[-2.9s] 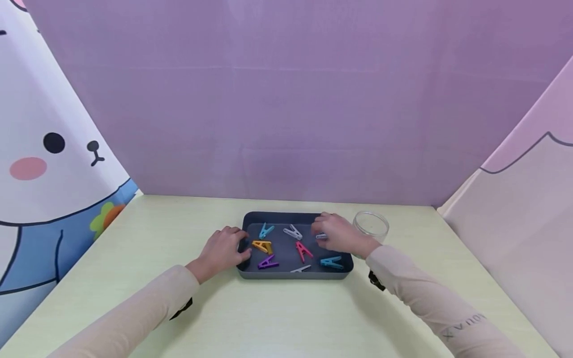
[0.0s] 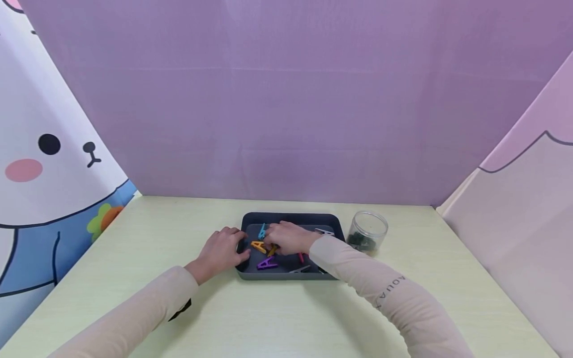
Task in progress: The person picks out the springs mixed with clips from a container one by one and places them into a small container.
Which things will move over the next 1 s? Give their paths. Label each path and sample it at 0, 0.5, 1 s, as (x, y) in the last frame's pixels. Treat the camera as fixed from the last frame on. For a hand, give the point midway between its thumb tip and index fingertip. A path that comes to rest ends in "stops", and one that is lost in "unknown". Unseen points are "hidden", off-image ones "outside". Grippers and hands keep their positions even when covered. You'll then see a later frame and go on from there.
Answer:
small gold spring: (273, 250) (275, 249) (285, 241)
right hand: (272, 253) (275, 252) (285, 244)

